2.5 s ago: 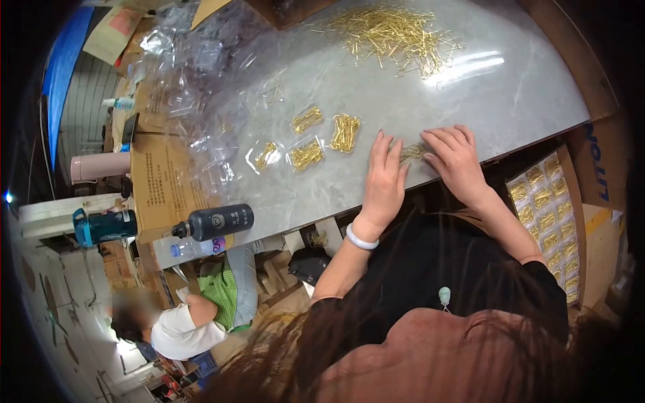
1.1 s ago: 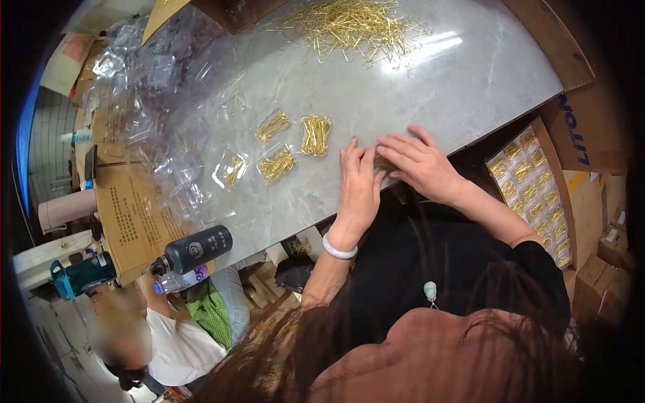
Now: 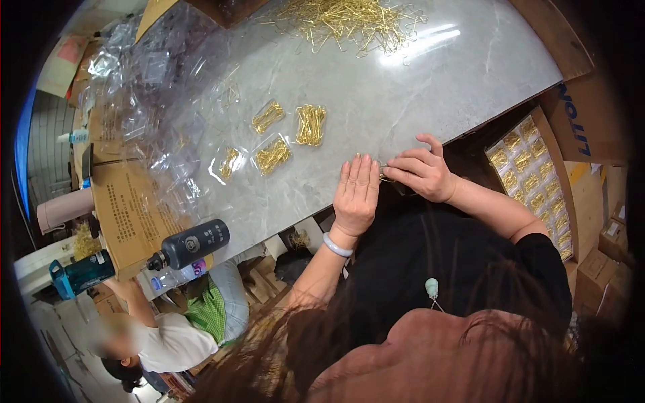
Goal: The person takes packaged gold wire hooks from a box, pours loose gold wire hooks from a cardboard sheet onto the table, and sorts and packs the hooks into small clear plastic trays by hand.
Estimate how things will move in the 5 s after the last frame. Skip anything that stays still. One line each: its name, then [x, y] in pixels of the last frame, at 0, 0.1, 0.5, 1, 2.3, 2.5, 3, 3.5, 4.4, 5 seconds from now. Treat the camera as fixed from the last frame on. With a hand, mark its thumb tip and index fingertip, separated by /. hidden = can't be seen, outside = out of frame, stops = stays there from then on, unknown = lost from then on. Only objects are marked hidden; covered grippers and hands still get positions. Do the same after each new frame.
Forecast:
small bunch of gold wire hooks: [382, 172] [383, 174] [369, 162] [359, 148] [358, 124] [374, 109] [377, 127] [364, 129] hidden hidden
clear plastic tray of gold hooks: [309, 125] [309, 125] [309, 125] [309, 125] [310, 123] [322, 123] [362, 144] [360, 145] [360, 140] [352, 146]
left hand: [372, 180]/[374, 161] [373, 179]/[374, 162] [363, 172]/[360, 161] [345, 138]/[361, 143] [321, 141]/[301, 125] [340, 144]/[320, 121] [374, 169]/[322, 140] [370, 165]/[332, 139] [373, 163]/[349, 134] [368, 166]/[322, 133]
right hand: [399, 175]/[391, 169] [398, 175]/[391, 170] [378, 162]/[368, 151] [369, 138]/[357, 125] [371, 110]/[367, 111] [389, 97]/[383, 97] [381, 119]/[377, 120] [364, 129]/[363, 119] [371, 137]/[359, 116] [360, 153]/[348, 131]

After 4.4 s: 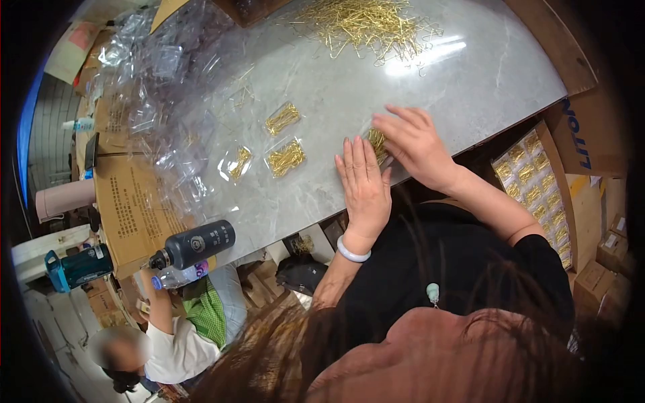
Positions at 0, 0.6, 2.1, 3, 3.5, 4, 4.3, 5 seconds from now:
clear plastic tray of gold hooks: [376, 147] [367, 153] [374, 148] [380, 142] [444, 97] [515, 46] [517, 45] [523, 43]
left hand: [387, 170]/[366, 140] [382, 174]/[341, 138] [384, 163]/[364, 136] [384, 164]/[367, 139] [395, 166]/[372, 130] [370, 174]/[345, 144] stops
right hand: [388, 144]/[378, 123] [375, 160]/[366, 138] [377, 141]/[364, 124] [379, 124]/[393, 124] [458, 80]/[465, 83] [528, 39]/[532, 45] [518, 39]/[517, 34] [485, 24]/[488, 13]

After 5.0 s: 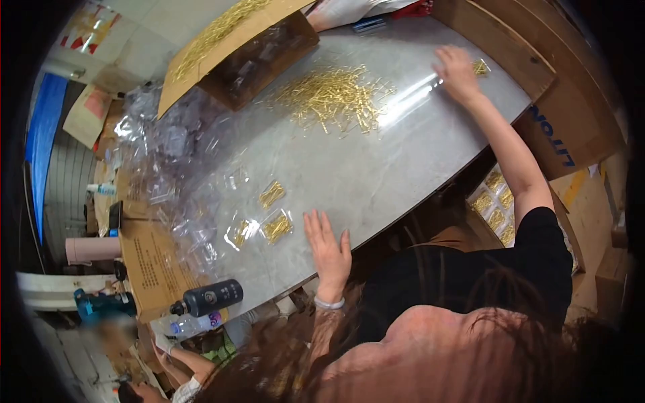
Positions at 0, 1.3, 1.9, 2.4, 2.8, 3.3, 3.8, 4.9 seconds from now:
large pile of loose gold hooks: [328, 97] [360, 105] [383, 93] stops
small bunch of gold wire hooks: hidden hidden hidden hidden [308, 191] [308, 191] [308, 191] [321, 198]
left hand: [346, 232]/[323, 212] [320, 167]/[305, 151] [328, 168]/[316, 155] [278, 170]/[269, 159] [279, 171]/[269, 159] [307, 228]/[299, 210] [327, 226]/[315, 212] [344, 199]/[305, 180]
right hand: [433, 67]/[434, 53] [365, 131]/[354, 114] [326, 55]/[334, 40] [284, 169]/[274, 152] [332, 156]/[327, 124] [322, 159]/[314, 131] [333, 160]/[318, 138] [340, 144]/[329, 130]

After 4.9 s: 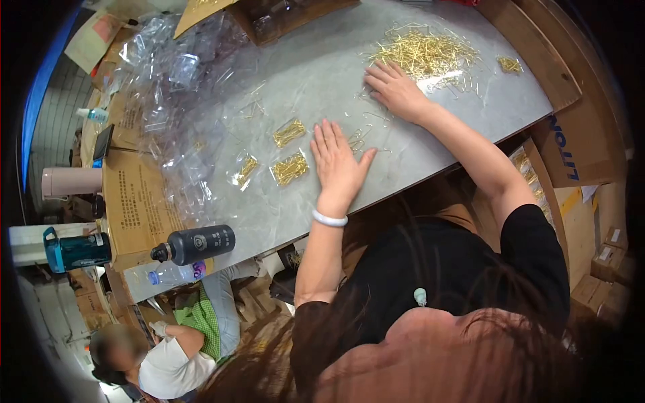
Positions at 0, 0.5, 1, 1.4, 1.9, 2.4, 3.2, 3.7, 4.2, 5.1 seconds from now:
small bunch of gold wire hooks: [356, 139] [369, 143] [368, 146] [373, 149] [377, 152] [379, 153] [372, 157] [375, 159] [378, 151] [372, 154]
left hand: [371, 149]/[332, 122] [371, 161]/[354, 136] [372, 161]/[352, 136] [374, 157]/[365, 131] [382, 164]/[362, 135] [379, 169]/[376, 143] [357, 177]/[352, 145] [372, 176]/[354, 138] [379, 165]/[369, 140] [375, 165]/[363, 140]
right hand: [374, 94]/[365, 78] [384, 115]/[373, 98] [386, 125]/[371, 114] [388, 105]/[379, 97] [379, 144]/[364, 128] [406, 109]/[399, 94] [394, 130]/[385, 122] [407, 156]/[404, 140] [395, 147]/[393, 135] [386, 141]/[365, 128]

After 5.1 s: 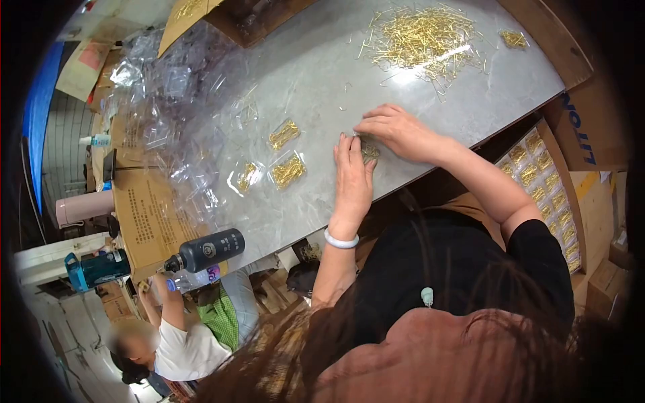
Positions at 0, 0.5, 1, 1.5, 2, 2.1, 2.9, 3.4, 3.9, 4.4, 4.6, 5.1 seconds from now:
small bunch of gold wire hooks: [369, 150] [369, 152] [361, 164] [361, 157] [360, 160] [363, 162] [362, 158] [373, 167] [373, 171] [365, 169] stops
left hand: [372, 162]/[357, 137] [374, 164]/[354, 136] [369, 185]/[342, 150] [361, 179]/[347, 148] [369, 171]/[354, 151] [363, 170]/[346, 148] [361, 179]/[349, 155] [364, 180]/[358, 163] [370, 183]/[354, 153] [366, 187]/[354, 158] [363, 189]/[356, 161] [374, 187]/[353, 164]
right hand: [382, 135]/[358, 124] [383, 156]/[356, 122] [398, 163]/[388, 129] [384, 153]/[367, 138] [373, 142]/[351, 138] [373, 149]/[353, 142] [379, 157]/[371, 139] [391, 166]/[381, 140] [379, 188]/[371, 150] [380, 175]/[367, 149] [385, 175]/[373, 150] [391, 188]/[389, 147]

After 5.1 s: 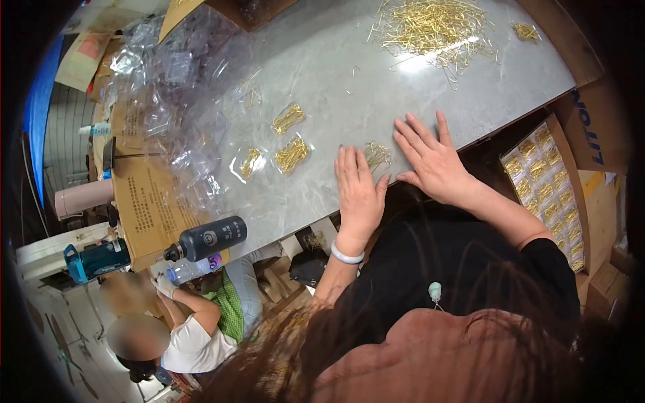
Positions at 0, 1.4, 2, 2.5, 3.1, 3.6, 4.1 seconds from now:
small bunch of gold wire hooks: [375, 156] [378, 183] [365, 165] [364, 127] [358, 127] [362, 122] [357, 128]
left hand: [382, 175]/[361, 150] [370, 199]/[375, 183] [354, 176]/[356, 164] [355, 129]/[364, 123] [339, 117]/[352, 118] [340, 120]/[357, 128] [330, 120]/[350, 125]
right hand: [400, 175]/[399, 133] [395, 188]/[388, 184] [373, 164]/[369, 154] [360, 109]/[361, 106] [359, 118]/[367, 116] [364, 101]/[368, 109] [357, 101]/[369, 110]

